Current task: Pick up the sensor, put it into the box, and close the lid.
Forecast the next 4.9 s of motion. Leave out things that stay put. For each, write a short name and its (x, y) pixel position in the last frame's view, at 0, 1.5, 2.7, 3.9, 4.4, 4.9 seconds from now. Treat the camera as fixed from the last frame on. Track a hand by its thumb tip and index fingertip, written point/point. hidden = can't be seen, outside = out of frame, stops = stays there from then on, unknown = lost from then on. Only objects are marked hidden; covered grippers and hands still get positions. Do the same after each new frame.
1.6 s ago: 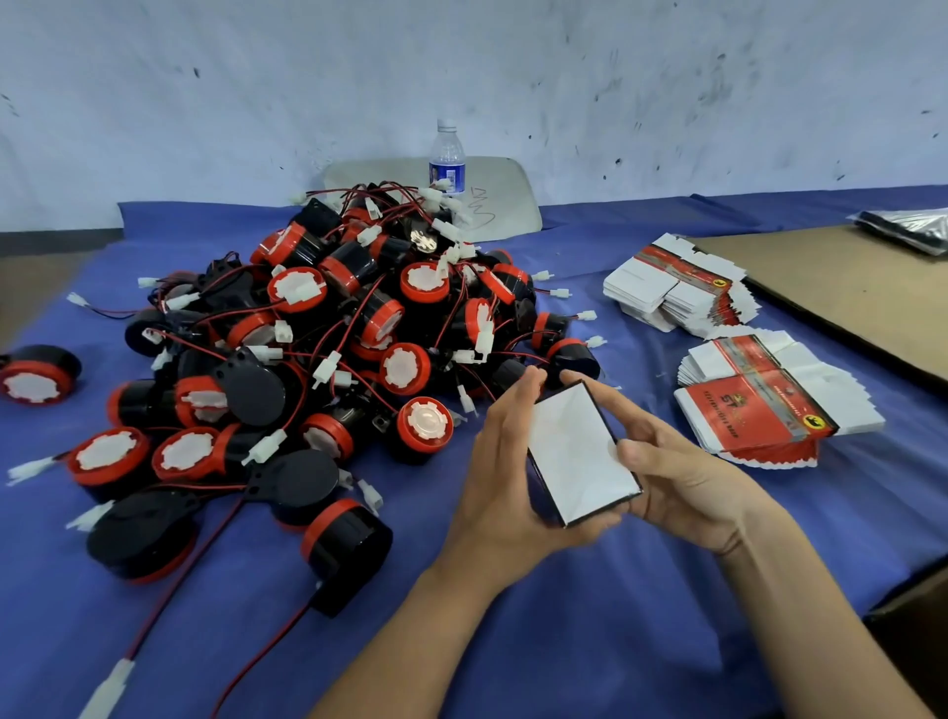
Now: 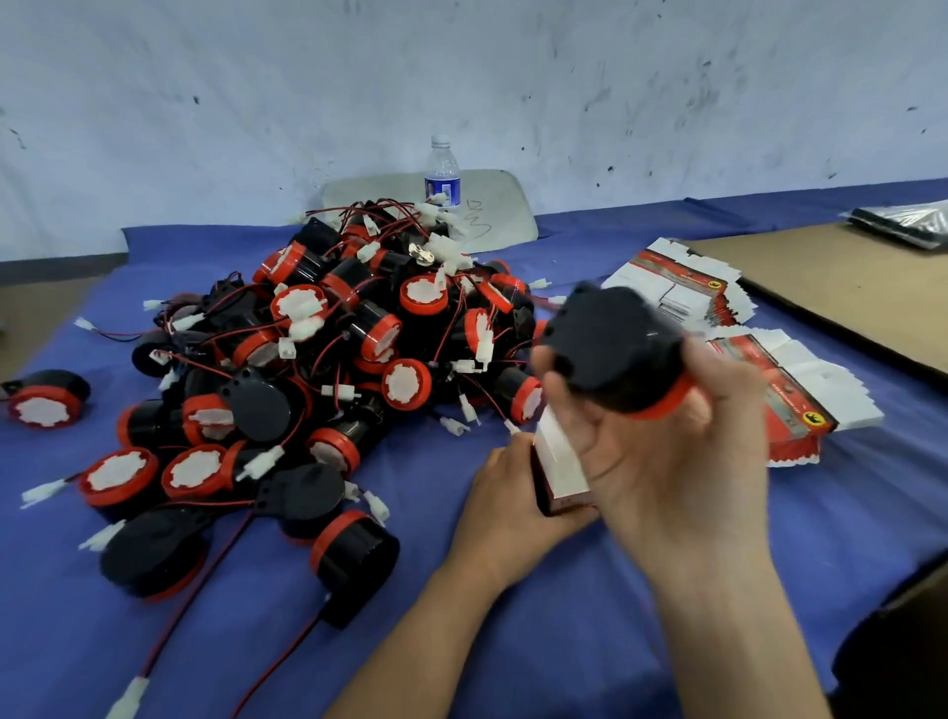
red and white packaging box: (560, 467) (569, 460) (582, 451) (563, 445) stops
black and red wired sensor: (622, 353) (570, 455) (559, 456) (558, 448) (560, 449) (549, 447)
left hand: (594, 505)/(557, 453) (593, 504)/(551, 450) (571, 475)/(568, 468) (564, 471)/(573, 449) (572, 473)/(534, 389) (565, 468)/(570, 428)
right hand: (665, 336)/(603, 304) (584, 483)/(575, 448) (618, 351)/(617, 359) (610, 428)/(597, 424) (605, 433)/(586, 427) (596, 448)/(584, 434)

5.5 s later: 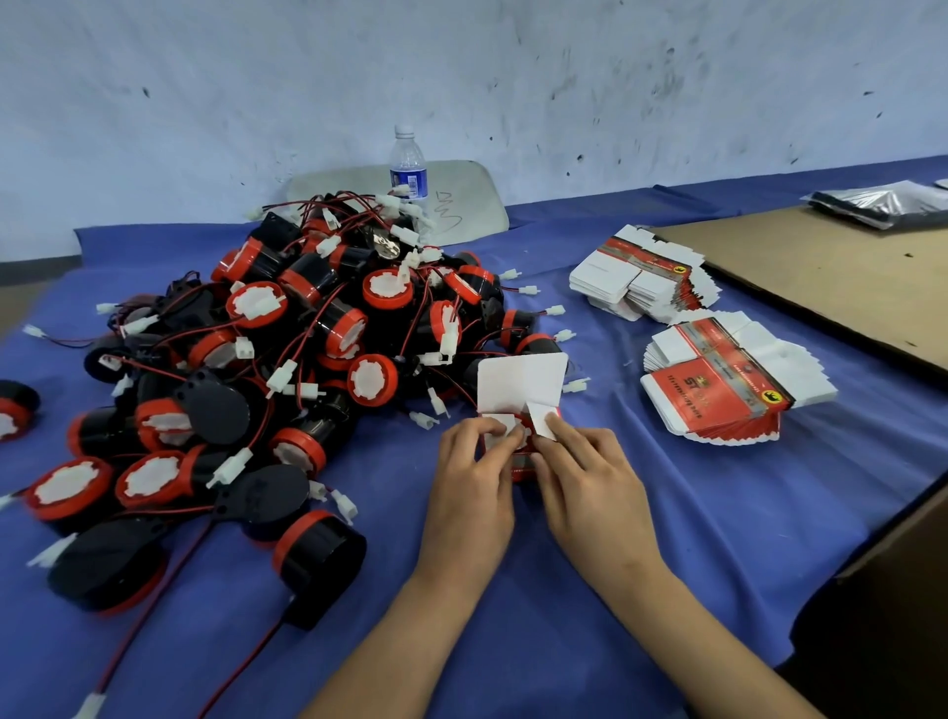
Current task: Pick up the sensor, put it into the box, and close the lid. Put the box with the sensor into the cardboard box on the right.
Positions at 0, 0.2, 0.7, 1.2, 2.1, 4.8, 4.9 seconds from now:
red and white packaging box: (521, 437) (522, 438) (561, 459) (556, 460) (550, 472) hidden hidden
left hand: (500, 463)/(514, 428) (497, 469)/(518, 428) (554, 477)/(562, 452) (543, 463)/(562, 452) (506, 458)/(505, 449) (550, 487)/(585, 461) (547, 486)/(582, 460)
right hand: (544, 467)/(541, 455) (542, 460)/(543, 447) (565, 319)/(536, 348) (535, 404)/(519, 389) (534, 460)/(512, 427) (847, 317)/(804, 281) (758, 393)/(709, 338)

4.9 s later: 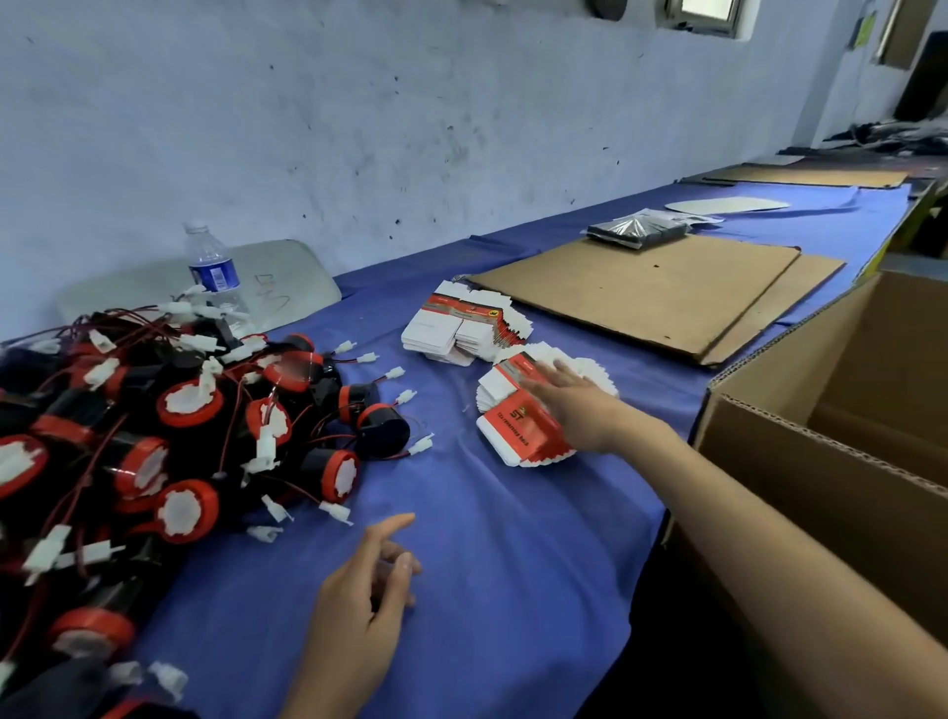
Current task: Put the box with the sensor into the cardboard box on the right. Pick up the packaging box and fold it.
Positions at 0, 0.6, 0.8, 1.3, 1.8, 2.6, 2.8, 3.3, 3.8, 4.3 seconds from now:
red and white packaging box: (542, 388) (543, 389) (545, 389) (543, 386) (566, 339) (345, 527) (366, 503) (388, 497) (405, 493) (327, 562)
left hand: (402, 561)/(424, 526) (400, 566)/(421, 529) (397, 564)/(418, 533) (396, 562)/(419, 543) (395, 555)/(416, 538) (307, 530)/(340, 498) (364, 538)/(341, 490) (426, 594)/(357, 479) (424, 576)/(348, 476) (344, 534)/(249, 491)
right hand: (565, 410)/(520, 372) (585, 408)/(532, 385) (589, 408)/(529, 385) (529, 369)/(518, 364) (549, 276)/(549, 278) (352, 499)/(354, 459) (358, 503)/(384, 461) (380, 506)/(394, 474) (393, 513)/(390, 466) (358, 534)/(329, 560)

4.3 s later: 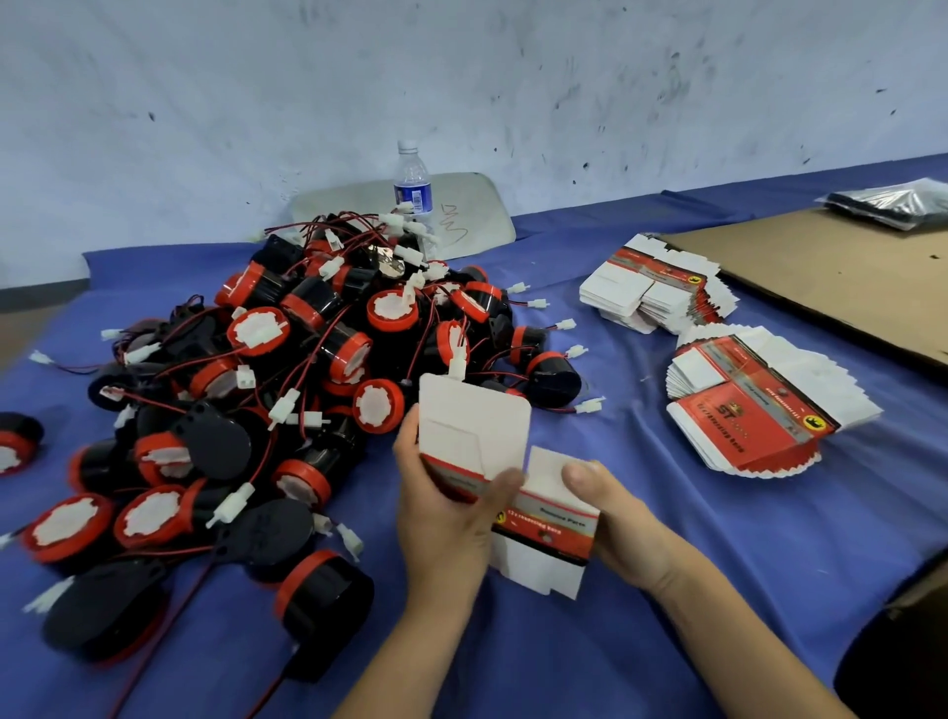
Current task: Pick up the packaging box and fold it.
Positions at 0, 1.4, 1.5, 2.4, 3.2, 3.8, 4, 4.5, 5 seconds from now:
red and white packaging box: (507, 497) (568, 488) (559, 472) (530, 450) (526, 463) (541, 469) (562, 484) (555, 480) (551, 486)
left hand: (525, 475)/(439, 405) (614, 568)/(561, 431) (592, 539)/(536, 422) (505, 472)/(492, 422) (500, 461)/(504, 410) (509, 473)/(511, 414) (521, 485)/(518, 424) (524, 500)/(510, 397) (510, 469)/(507, 392)

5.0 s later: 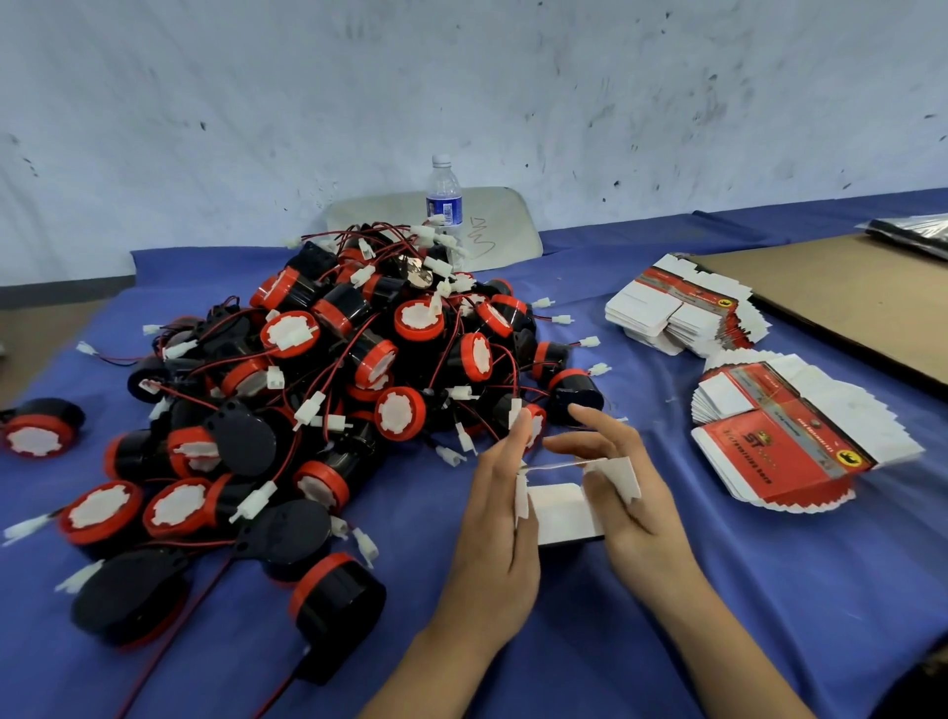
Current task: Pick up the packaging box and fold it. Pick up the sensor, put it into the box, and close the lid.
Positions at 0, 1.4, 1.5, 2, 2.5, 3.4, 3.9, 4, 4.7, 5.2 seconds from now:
red and white packaging box: (570, 504) (588, 496) (587, 495) (571, 494) (572, 491) (562, 493) (573, 456) (564, 455) (584, 454) (584, 454)
black and red wired sensor: (398, 414) (398, 414) (398, 414) (398, 414) (398, 414) (398, 414) (398, 414) (403, 415) (531, 427) (552, 464)
left hand: (529, 484)/(531, 406) (575, 508)/(573, 467) (574, 506)/(565, 468) (618, 542)/(531, 414) (597, 536)/(538, 423) (590, 519)/(525, 412) (430, 460)/(380, 389) (441, 450)/(381, 378) (546, 452)/(513, 382) (560, 489)/(567, 407)
right hand: (588, 460)/(565, 414) (609, 450)/(596, 448) (612, 451)/(621, 417) (573, 483)/(562, 434) (566, 483)/(567, 403) (573, 505)/(583, 391) (517, 519)/(508, 452) (514, 515)/(504, 453) (582, 474)/(651, 389) (630, 478)/(672, 405)

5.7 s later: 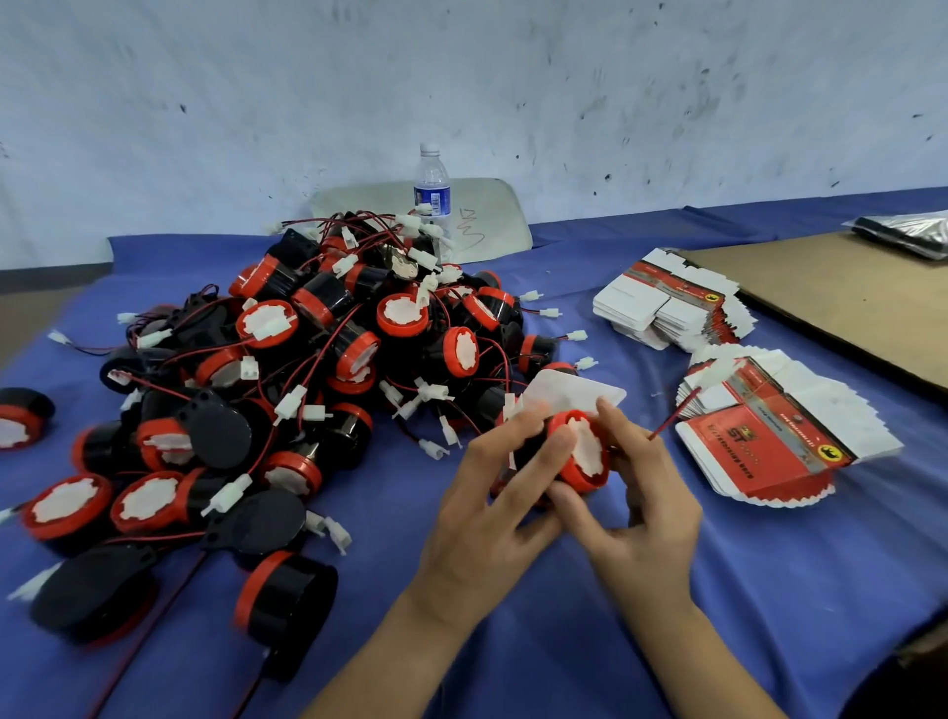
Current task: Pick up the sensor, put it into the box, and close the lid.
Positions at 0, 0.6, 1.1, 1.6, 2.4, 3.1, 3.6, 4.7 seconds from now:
red and white packaging box: (555, 437) (559, 458) (553, 457) (561, 454) (554, 464) (551, 463) (552, 458) (554, 453)
black and red wired sensor: (570, 452) (576, 443) (550, 477) (547, 465) (539, 465) (535, 465) (537, 464) (544, 459)
left hand: (577, 482)/(557, 415) (576, 507)/(519, 392) (555, 494)/(573, 425) (565, 482)/(565, 426) (568, 487)/(568, 455) (568, 487)/(564, 449) (564, 492)/(565, 445) (555, 480)/(515, 398)
right hand: (552, 473)/(602, 401) (561, 459)/(588, 420) (560, 472)/(550, 463) (581, 470)/(562, 401) (600, 425)/(600, 401) (595, 433)/(605, 450) (570, 501)/(580, 470) (564, 494)/(566, 452)

